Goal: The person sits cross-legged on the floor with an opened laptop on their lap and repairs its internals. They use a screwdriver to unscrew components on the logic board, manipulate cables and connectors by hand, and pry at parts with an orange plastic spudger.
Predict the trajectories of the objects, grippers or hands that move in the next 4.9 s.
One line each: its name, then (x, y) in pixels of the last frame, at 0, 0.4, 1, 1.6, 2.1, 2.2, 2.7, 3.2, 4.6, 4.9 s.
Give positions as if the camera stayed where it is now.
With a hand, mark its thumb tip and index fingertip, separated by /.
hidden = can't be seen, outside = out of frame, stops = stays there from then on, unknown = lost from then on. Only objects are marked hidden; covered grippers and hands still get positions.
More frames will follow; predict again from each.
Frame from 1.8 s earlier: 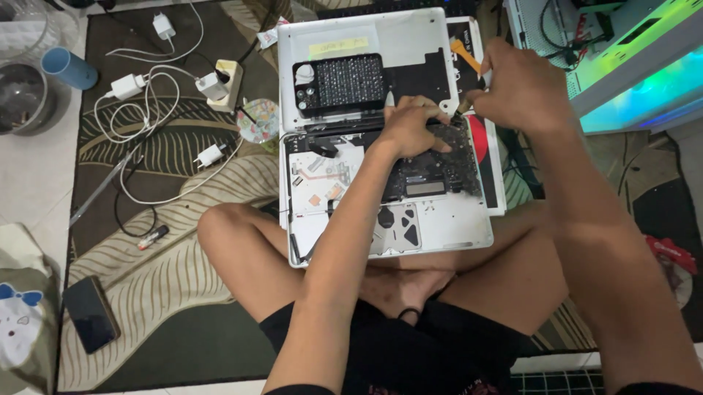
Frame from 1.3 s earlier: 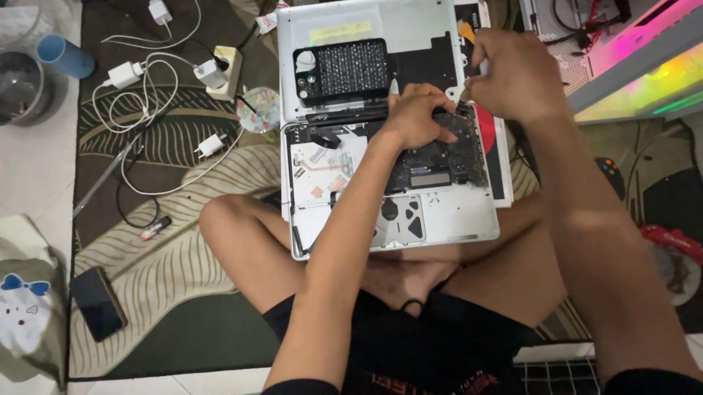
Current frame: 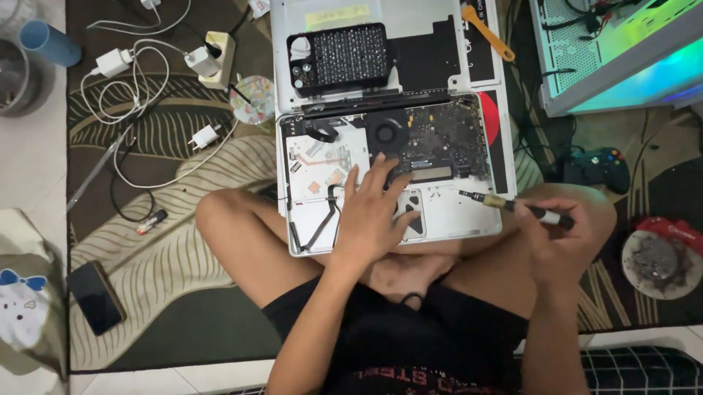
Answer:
precision screwdriver with yellow tape: (516, 207) (496, 206) (521, 223) (528, 239) (528, 247) (527, 248) (519, 258) (514, 258) (545, 244) (561, 215)
left hand: (414, 214)/(408, 177) (416, 213)/(407, 176) (433, 215)/(437, 199) (436, 227)/(438, 223) (434, 223)/(434, 224) (436, 226)/(436, 224) (443, 240)/(434, 235) (442, 244)/(430, 238) (430, 214)/(421, 187) (451, 192)/(446, 168)
right hand: (522, 211)/(545, 206) (502, 209)/(517, 207) (535, 226)/(553, 222) (549, 243)/(571, 243) (548, 251)/(575, 250) (543, 253)/(573, 251) (525, 273)/(561, 259) (517, 268)/(546, 258) (557, 246)/(590, 242) (574, 220)/(606, 214)

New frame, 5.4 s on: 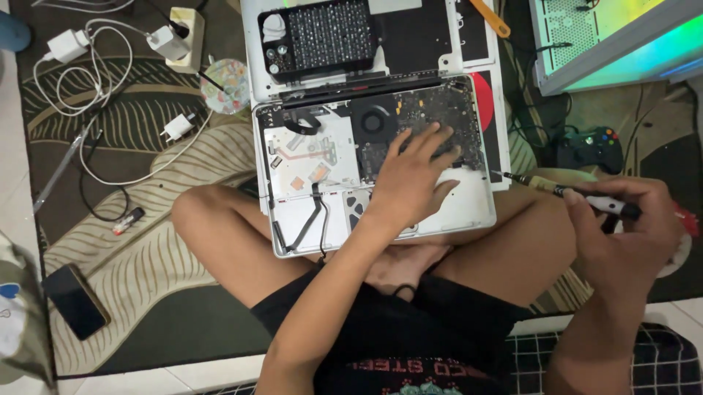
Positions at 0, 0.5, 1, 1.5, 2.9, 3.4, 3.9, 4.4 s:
precision screwdriver with yellow tape: (564, 192) (561, 194) (515, 194) (473, 184) (469, 179) (472, 182) (474, 182) (467, 168)
left hand: (452, 182)/(455, 150) (438, 172)/(445, 140) (365, 173)/(370, 159) (378, 185)/(384, 168) (391, 185)/(395, 177) (399, 185)/(395, 186) (395, 185)/(396, 188) (393, 184)/(393, 170)
right hand: (575, 198)/(603, 193) (572, 200)/(604, 194) (521, 200)/(551, 191) (479, 183)/(497, 179) (478, 173)/(499, 165) (480, 180)/(500, 167) (480, 176)/(506, 166) (473, 162)/(496, 151)

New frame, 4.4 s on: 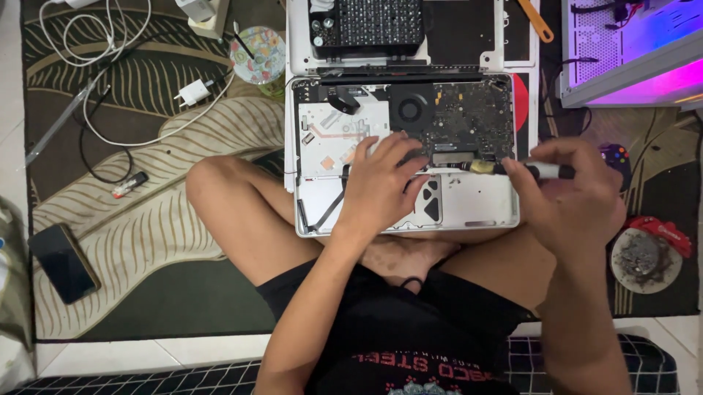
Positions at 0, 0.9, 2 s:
precision screwdriver with yellow tape: (504, 168) (488, 166) (498, 170)
left hand: (424, 176)/(425, 162) (432, 181)/(427, 168) (433, 176)/(424, 176)
right hand: (512, 162)/(539, 154) (496, 162)/(517, 148) (505, 165)/(530, 152)

